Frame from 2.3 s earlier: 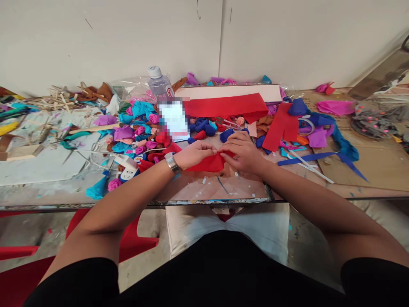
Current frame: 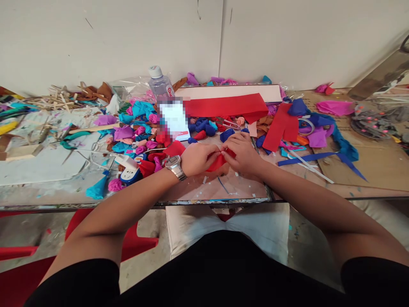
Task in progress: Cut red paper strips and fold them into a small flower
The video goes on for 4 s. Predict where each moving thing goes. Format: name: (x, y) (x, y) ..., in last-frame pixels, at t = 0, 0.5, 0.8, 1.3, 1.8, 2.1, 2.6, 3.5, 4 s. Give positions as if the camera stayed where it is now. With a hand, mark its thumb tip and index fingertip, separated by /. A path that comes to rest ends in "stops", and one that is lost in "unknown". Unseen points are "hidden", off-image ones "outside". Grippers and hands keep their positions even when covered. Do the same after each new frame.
left hand: (220, 153)/(218, 155) (220, 152)/(218, 156) (220, 156)/(220, 159) (214, 155)/(217, 158) (208, 152)/(208, 153) (207, 151)/(206, 153) (213, 156)/(210, 155) (218, 159)/(217, 161) (216, 153)/(218, 157)
right hand: (223, 152)/(223, 153) (223, 152)/(223, 152) (223, 154)/(225, 155) (228, 151)/(228, 152) (229, 146)/(228, 147) (227, 150)/(227, 151) (226, 153)/(226, 154) (222, 157)/(222, 158) (225, 151)/(222, 150)

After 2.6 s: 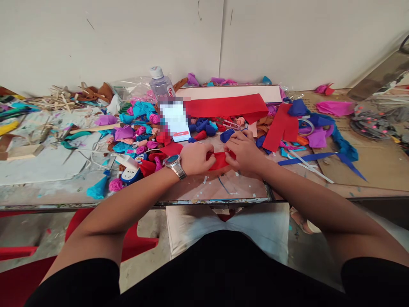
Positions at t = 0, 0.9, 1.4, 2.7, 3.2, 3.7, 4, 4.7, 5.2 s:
red crepe paper strip: (219, 161) (219, 167) (217, 162) (217, 168) (214, 167) stops
left hand: (213, 156)/(210, 155) (218, 159)/(218, 161) (216, 153)/(218, 157) (219, 159)/(217, 164) stops
right hand: (227, 153)/(226, 154) (223, 157)/(222, 158) (225, 151)/(223, 150) (222, 156)/(222, 157) (221, 157)/(220, 156) stops

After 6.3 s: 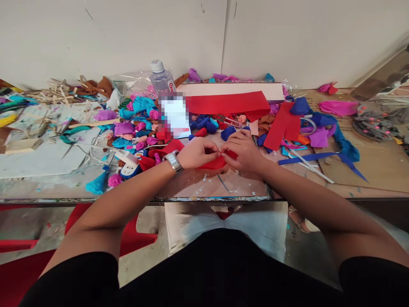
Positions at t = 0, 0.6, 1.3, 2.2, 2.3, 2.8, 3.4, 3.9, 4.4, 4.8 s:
red crepe paper strip: (215, 163) (218, 163) (218, 162) (215, 165) (215, 166) (212, 167) (211, 166) (215, 159) (216, 153) (216, 152)
left hand: (219, 155)/(219, 158) (218, 156)/(220, 157) (216, 155)/(218, 158) (217, 158)/(216, 163) (218, 159)/(216, 164) (218, 158)/(217, 164) (217, 160)/(218, 163) (213, 171)/(217, 163) (207, 159)/(211, 151) (206, 156)/(210, 151)

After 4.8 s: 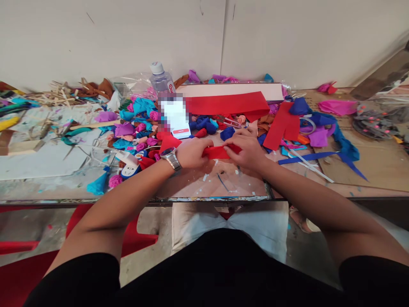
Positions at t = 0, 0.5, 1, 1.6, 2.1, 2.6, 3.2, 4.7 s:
red crepe paper strip: (216, 153) (215, 155) (211, 157) (208, 166) (207, 166) (204, 167) stops
left hand: (206, 157)/(210, 152) (205, 160)/(211, 155) (206, 164)/(206, 152) (216, 155)/(213, 159) (217, 155)/(215, 160) (217, 154)/(216, 158) (218, 151)/(216, 157) (214, 154)/(215, 157)
right hand: (225, 147)/(223, 147) (226, 148)/(224, 148) (227, 147)/(226, 148) (221, 154)/(218, 153) (221, 153)/(220, 155) (222, 152)/(219, 153) (221, 153)/(219, 153) (223, 149)/(223, 149)

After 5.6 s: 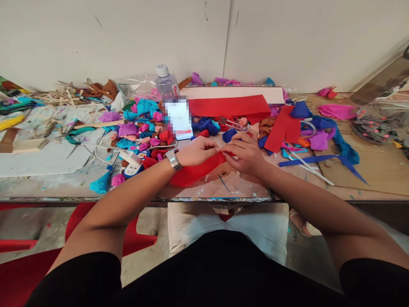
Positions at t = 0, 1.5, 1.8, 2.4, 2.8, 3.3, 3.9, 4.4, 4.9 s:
red crepe paper strip: (199, 171) (201, 172) (205, 171) (201, 171) (201, 170) (217, 161) (220, 160) (216, 163) (206, 169)

